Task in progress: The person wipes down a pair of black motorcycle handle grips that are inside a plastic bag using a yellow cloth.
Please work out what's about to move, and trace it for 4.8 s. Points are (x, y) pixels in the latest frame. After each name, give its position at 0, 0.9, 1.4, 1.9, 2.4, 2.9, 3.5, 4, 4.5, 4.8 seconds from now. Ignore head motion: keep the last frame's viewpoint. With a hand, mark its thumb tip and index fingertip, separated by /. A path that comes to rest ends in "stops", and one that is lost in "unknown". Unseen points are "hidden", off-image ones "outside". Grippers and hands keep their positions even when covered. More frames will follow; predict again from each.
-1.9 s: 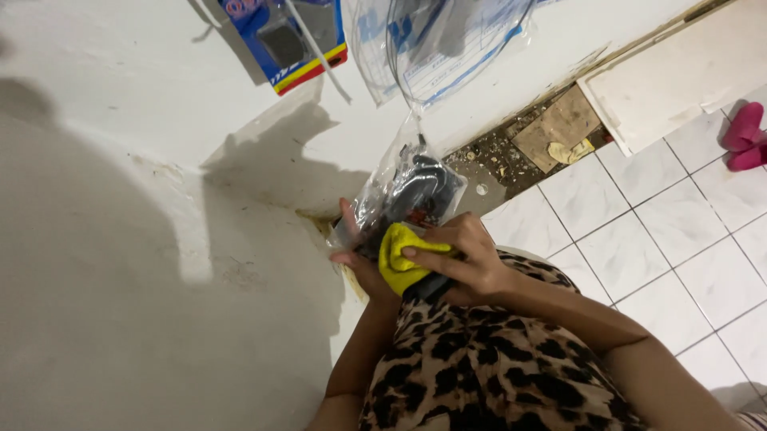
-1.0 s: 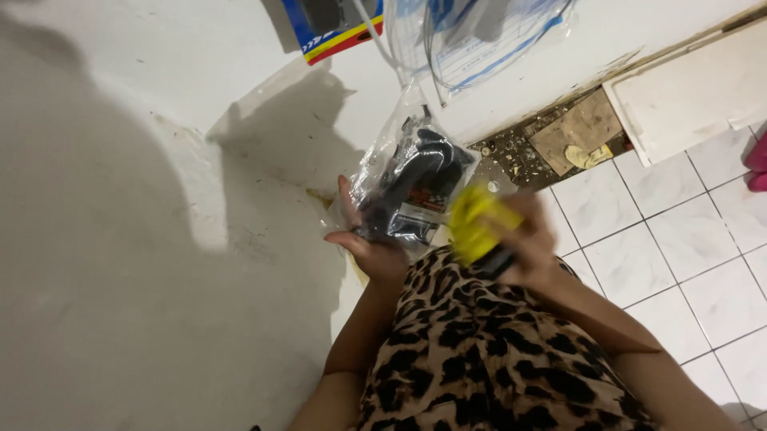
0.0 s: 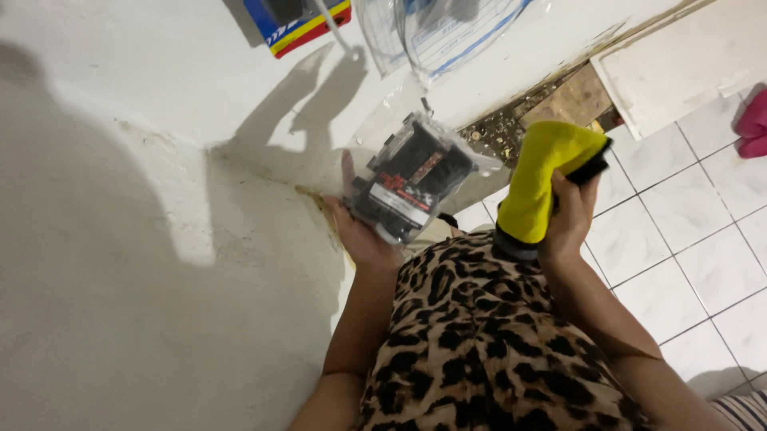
black handle grips in clear plastic bag: (411, 177) (413, 205) (419, 180) (384, 163) (378, 168) (423, 183) (442, 162) (457, 138) (445, 142) (459, 152)
yellow cloth with black edge: (545, 182) (511, 210) (539, 188) (437, 266) (417, 252) (457, 228) (481, 198) (486, 190) (482, 204) (484, 204)
left hand: (325, 196)/(343, 157) (317, 213)/(340, 169) (330, 206)/(345, 157) (311, 224)/(310, 175) (298, 219)/(303, 175) (322, 202)/(352, 155) (443, 205)/(429, 177) (442, 200)/(436, 196) (435, 211)/(424, 184) (443, 215)/(427, 198)
right hand: (544, 182)/(569, 146) (505, 208)/(500, 218) (547, 170)/(522, 185) (421, 251)/(421, 254) (400, 253)/(404, 257) (465, 177)/(462, 164) (486, 164)/(476, 180) (511, 148)/(494, 181) (516, 153)/(486, 173) (514, 158)/(495, 135)

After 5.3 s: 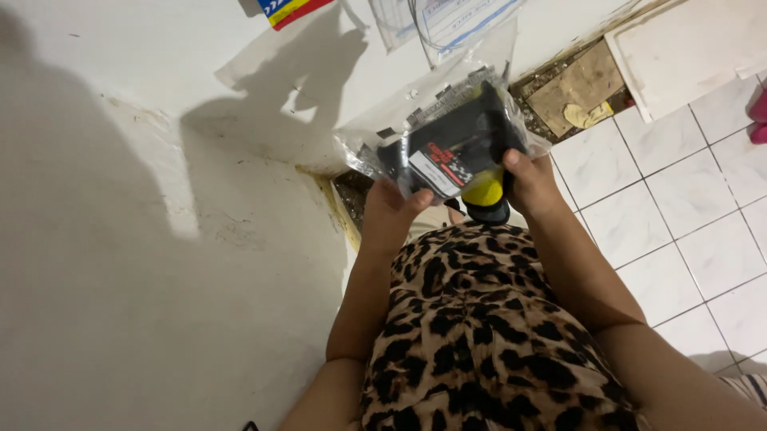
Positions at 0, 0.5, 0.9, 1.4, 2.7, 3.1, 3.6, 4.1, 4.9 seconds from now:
black handle grips in clear plastic bag: (446, 141) (428, 137) (418, 135) (418, 135) (399, 128) (402, 135) (397, 138) (408, 137) (424, 132)
yellow cloth with black edge: (484, 190) (573, 130) (470, 140) (483, 124) (409, 189) (440, 140) (462, 129) (508, 138) (457, 196)
left hand: (439, 200)/(421, 177) (427, 192)/(402, 219) (429, 203)/(411, 199) (436, 200)/(409, 207) (418, 191)/(405, 190) (435, 202)/(401, 193) (440, 200)/(402, 174) (434, 210)/(389, 174) (439, 214)/(415, 193)
right hand: (505, 143)/(491, 122) (552, 150)/(608, 118) (472, 188)/(471, 146) (483, 154)/(483, 115) (432, 196)/(413, 175) (458, 156)/(443, 129) (471, 151)/(467, 117) (508, 173)/(513, 132) (490, 219)/(466, 186)

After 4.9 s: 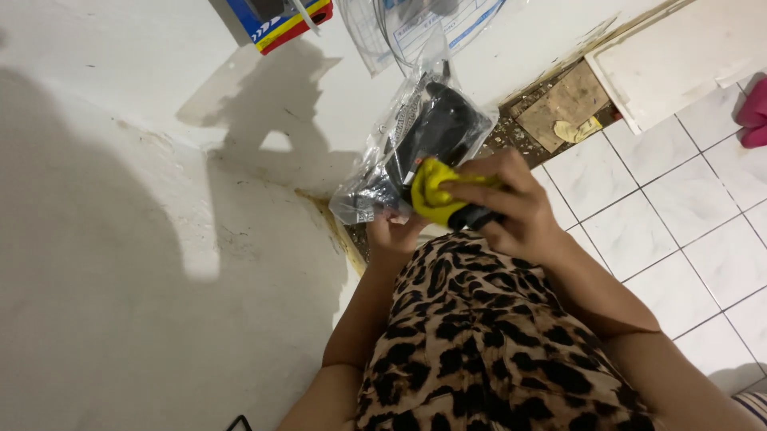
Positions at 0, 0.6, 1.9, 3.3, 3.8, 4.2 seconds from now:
black handle grips in clear plastic bag: (417, 144) (403, 149) (391, 150) (399, 148) (392, 145) (393, 144)
yellow cloth with black edge: (446, 195) (479, 154) (464, 156) stops
left hand: (435, 220)/(411, 201) (434, 215)/(397, 188) (418, 214)/(374, 193) (422, 212)/(382, 185) (419, 206)/(376, 181) (418, 205)/(377, 180)
right hand: (478, 215)/(454, 186) (492, 166)/(483, 135) (475, 169)/(470, 139) (480, 173)/(477, 145) (476, 173)/(470, 145) (475, 173)/(471, 143)

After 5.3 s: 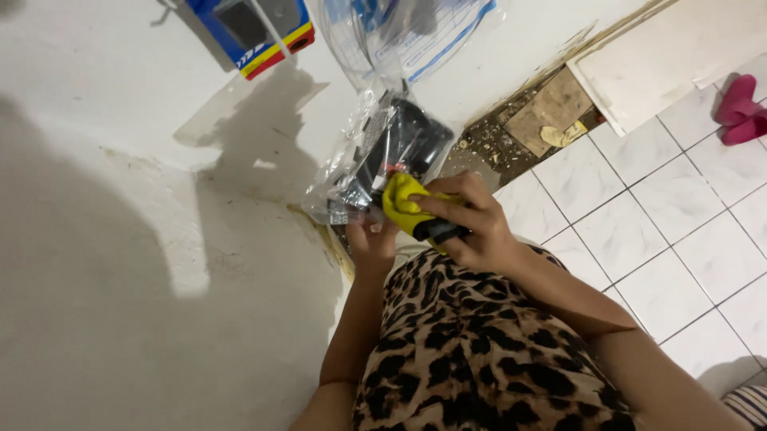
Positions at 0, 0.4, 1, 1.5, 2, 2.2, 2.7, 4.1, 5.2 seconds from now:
black handle grips in clear plastic bag: (383, 158) (377, 171) (373, 165) (398, 159) (403, 161) (409, 165) (407, 169) (412, 209) (399, 189)
yellow cloth with black edge: (416, 208) (426, 183) (444, 177) (437, 172) (437, 183) (480, 149) (504, 135) (468, 220) (463, 204)
left hand: (403, 222)/(376, 205) (393, 233)/(357, 209) (384, 225)/(375, 237) (397, 209)/(373, 188) (370, 201)/(394, 176) (372, 199)/(410, 175) (368, 195)/(406, 187) (432, 238)/(461, 255) (380, 191)/(430, 238)
right hand: (437, 228)/(418, 200) (448, 213)/(431, 177) (455, 222)/(444, 177) (453, 214)/(437, 173) (454, 218)/(435, 179) (486, 170)/(481, 142) (505, 148)/(515, 122) (478, 239)/(466, 233) (483, 203)/(454, 212)

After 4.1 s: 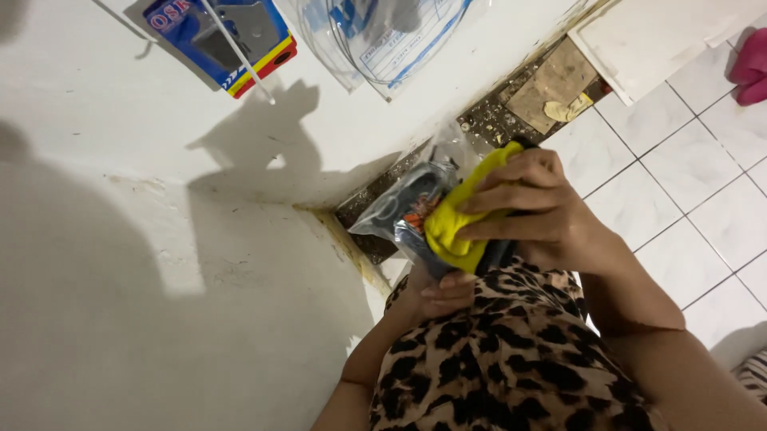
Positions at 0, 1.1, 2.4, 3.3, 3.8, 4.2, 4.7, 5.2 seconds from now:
black handle grips in clear plastic bag: (413, 210) (398, 191) (425, 184) (406, 215) (408, 215) (403, 213) (394, 210) (397, 189)
yellow cloth with black edge: (470, 218) (463, 203) (460, 221) (485, 185) (489, 185) (480, 184) (502, 177) (522, 222)
left hand: (437, 237)/(466, 252) (380, 194)/(433, 238) (420, 244)/(439, 218) (415, 219)/(451, 242) (408, 219)/(446, 240) (412, 282)/(441, 255) (415, 273)/(426, 257) (372, 206)/(385, 205)
right hand: (481, 237)/(468, 232) (483, 201)/(454, 212) (494, 221)/(451, 225) (503, 189)/(470, 202) (498, 194)/(473, 209) (496, 198)/(469, 208) (504, 184)/(501, 181) (520, 212)/(496, 197)

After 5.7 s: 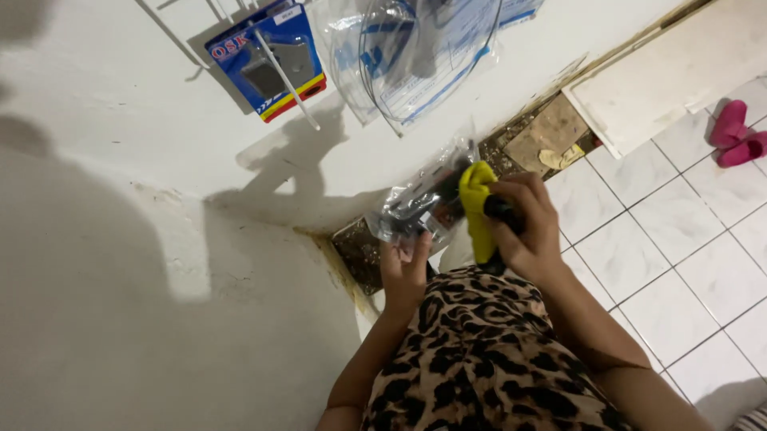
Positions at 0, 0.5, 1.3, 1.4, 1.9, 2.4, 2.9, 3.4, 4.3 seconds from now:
black handle grips in clear plastic bag: (425, 198) (426, 194) (442, 200) (448, 187) (436, 197) (421, 197) (415, 198) (416, 199) (421, 205)
yellow cloth with black edge: (482, 210) (465, 196) (473, 207) (451, 243) (537, 193) (476, 224) (460, 229) (446, 259) (445, 254)
left hand: (434, 240)/(401, 213) (439, 234)/(418, 220) (421, 238)/(426, 216) (425, 238)/(426, 218) (439, 241)/(424, 225) (427, 255)/(422, 237) (427, 251)/(413, 230) (424, 237)/(420, 238) (425, 257)/(423, 246)
right hand: (493, 215)/(489, 186) (469, 212)/(461, 185) (484, 224)/(464, 198) (474, 257)/(448, 232) (536, 190)/(542, 178) (496, 255)/(476, 221) (482, 256)/(465, 224) (471, 271)/(447, 246) (474, 280)/(446, 245)

